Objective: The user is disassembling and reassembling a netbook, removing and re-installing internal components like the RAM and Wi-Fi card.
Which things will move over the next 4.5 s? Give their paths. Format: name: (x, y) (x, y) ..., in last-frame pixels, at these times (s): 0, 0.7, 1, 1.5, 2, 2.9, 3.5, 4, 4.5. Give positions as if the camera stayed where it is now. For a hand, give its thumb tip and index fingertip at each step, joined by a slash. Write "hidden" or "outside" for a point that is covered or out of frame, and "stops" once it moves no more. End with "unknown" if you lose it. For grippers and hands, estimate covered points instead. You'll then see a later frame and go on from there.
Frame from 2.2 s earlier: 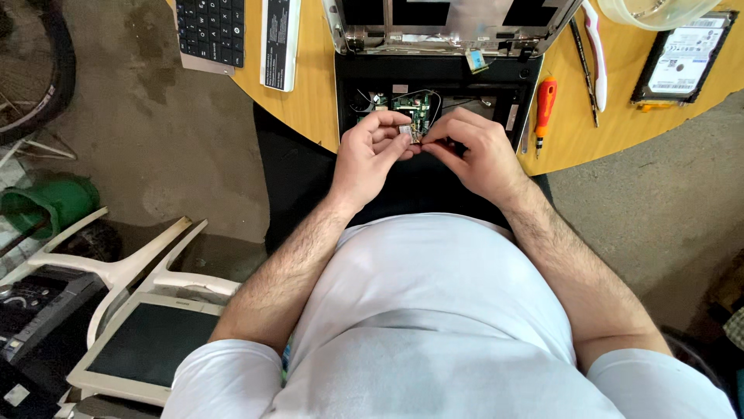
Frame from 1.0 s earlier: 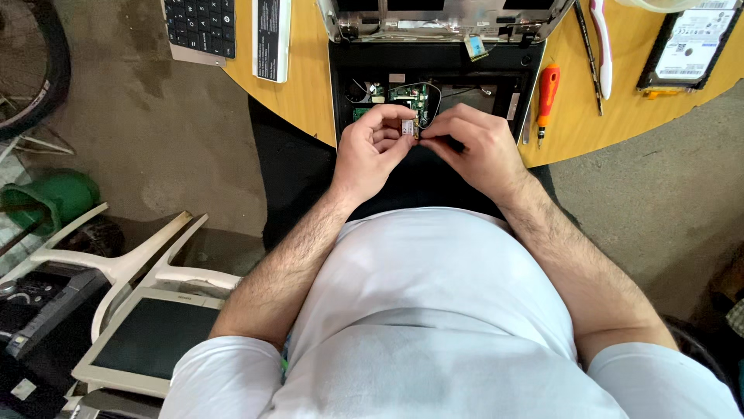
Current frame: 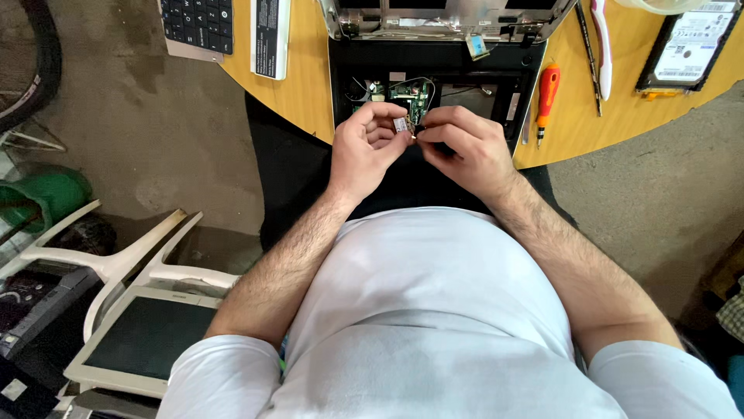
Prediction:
right hand: (419, 130)/(419, 137) (415, 138)/(415, 139) (419, 135)/(418, 137) (423, 131)/(419, 137) (426, 130)/(420, 135) (425, 135)/(425, 131) (424, 133)/(438, 114) (427, 130)/(429, 122) (421, 138)/(427, 126)

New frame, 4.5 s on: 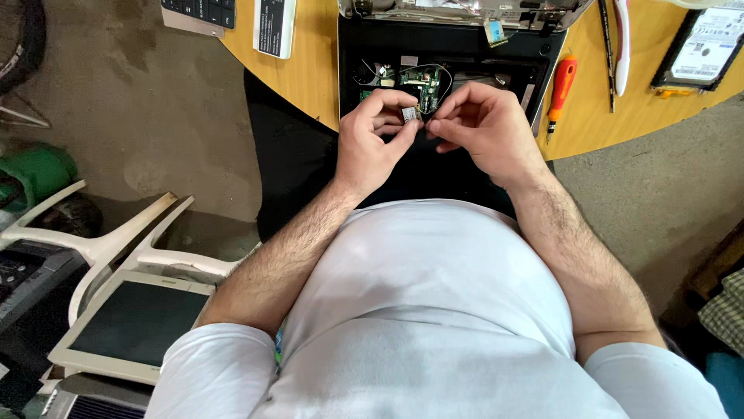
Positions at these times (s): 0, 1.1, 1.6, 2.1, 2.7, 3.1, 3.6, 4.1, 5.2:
small Wi-Fi card with white label: (412, 114) (414, 112) (414, 113) (415, 116) (411, 120) (413, 116) (423, 120) (430, 117) (443, 120)
left hand: (414, 120)/(414, 99) (419, 121)/(416, 104) (418, 120)/(416, 104) (420, 125)/(417, 107) (413, 127)/(414, 115) (419, 128)/(418, 104) (417, 119)/(415, 103) (429, 115)/(419, 98) (424, 121)/(425, 86)
right hand: (430, 127)/(436, 116) (428, 116)/(443, 103) (431, 119)/(471, 111) (431, 118)/(471, 113) (431, 126)/(470, 120) (431, 121)/(462, 113) (453, 114)/(457, 105) (442, 118)/(437, 112) (448, 123)/(453, 119)

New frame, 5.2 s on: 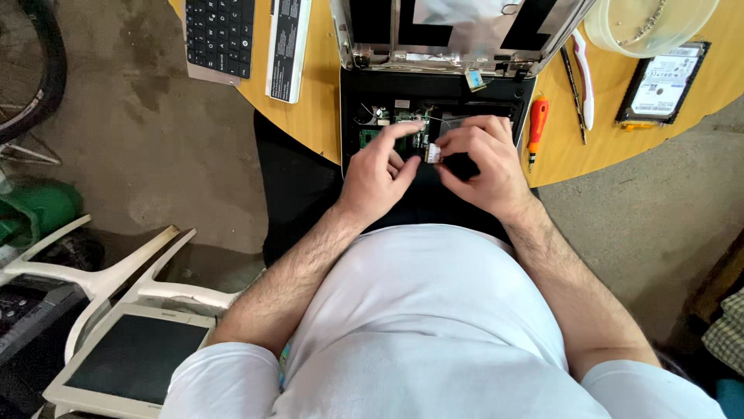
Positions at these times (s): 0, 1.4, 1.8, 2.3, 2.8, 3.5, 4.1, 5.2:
small Wi-Fi card with white label: (434, 154) (436, 160) (429, 160) (423, 141) (417, 136) (416, 136) (421, 138) (425, 139)
left hand: (417, 155)/(417, 125) (412, 167)/(416, 137) (418, 175)/(420, 128) (401, 157)/(398, 139) (402, 155)/(404, 136) (403, 158)/(407, 137) (413, 150)/(424, 128) (419, 139)/(425, 132)
right hand: (438, 156)/(442, 153) (438, 165)/(460, 166) (433, 166)/(447, 161) (428, 145)/(435, 145) (426, 139)/(425, 137) (425, 139)/(424, 138) (437, 144)/(435, 132) (440, 155)/(437, 150)

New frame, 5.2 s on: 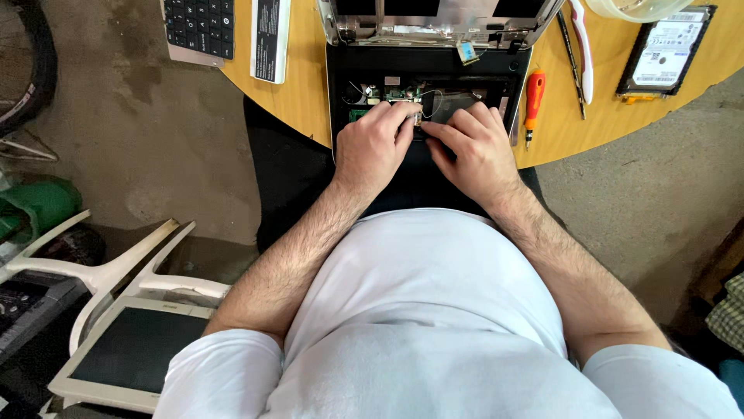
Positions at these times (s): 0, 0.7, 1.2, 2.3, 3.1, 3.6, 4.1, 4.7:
orange-red handled screwdriver: (534, 102) (534, 102) (534, 102) (528, 92) outside (717, 9) (714, 0) outside
right hand: (433, 135)/(429, 130) (429, 137)/(425, 130) (429, 136)/(425, 130) (520, 104)/(542, 101) outside outside outside outside

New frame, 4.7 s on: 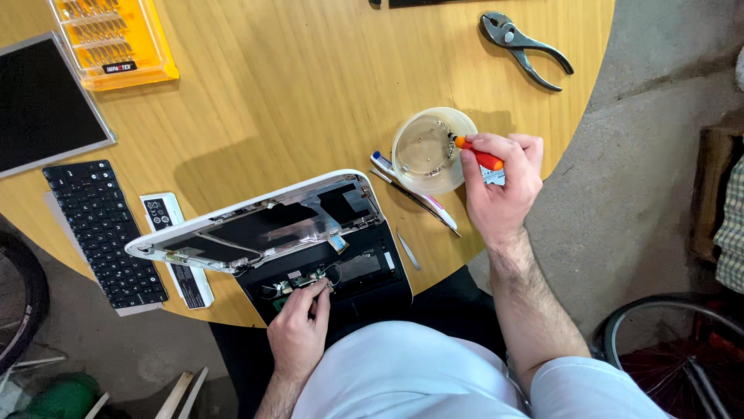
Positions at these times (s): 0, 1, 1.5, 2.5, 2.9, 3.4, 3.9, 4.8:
orange-red handled screwdriver: (479, 155) (492, 167) (482, 166) (467, 165) (466, 166) (480, 173) (502, 168) (390, 282)
right hand: (467, 144)/(472, 145) (485, 160)/(490, 162) (476, 156)/(481, 160) (460, 153)/(462, 159) (462, 152)/(463, 158) (479, 158)/(478, 164) (503, 156)/(508, 159) (394, 273)/(397, 265)

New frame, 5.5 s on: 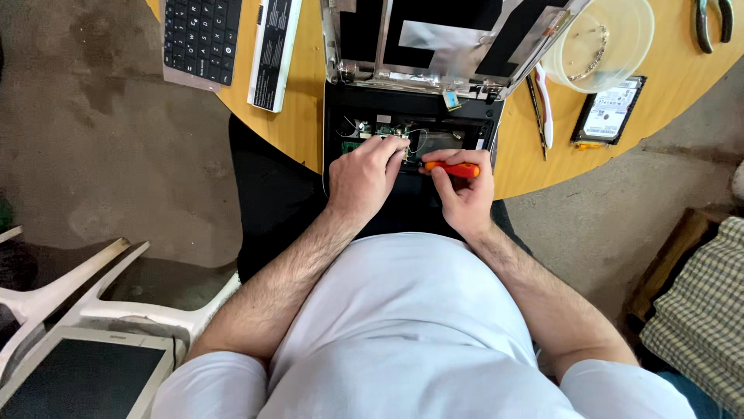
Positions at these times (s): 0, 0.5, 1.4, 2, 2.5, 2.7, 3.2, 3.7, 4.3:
orange-red handled screwdriver: (451, 169) (447, 168) (444, 170) (430, 174) (423, 173) (419, 169) (415, 178) (420, 172) (423, 175)
left hand: (404, 149)/(405, 147) (402, 153)/(404, 150) (402, 154)/(403, 150) (403, 155)/(404, 152) (411, 165)/(409, 161) (410, 164)/(406, 161) (423, 177)/(413, 143) (417, 171)/(412, 143) (415, 174)/(416, 142)
right hand: (433, 165)/(449, 161) (431, 164)/(445, 162) (426, 164)/(439, 165) (414, 167)/(424, 169) (410, 166)/(420, 167) (407, 167)/(412, 156) (403, 180)/(404, 168) (420, 176)/(418, 165) (415, 176)/(420, 169)

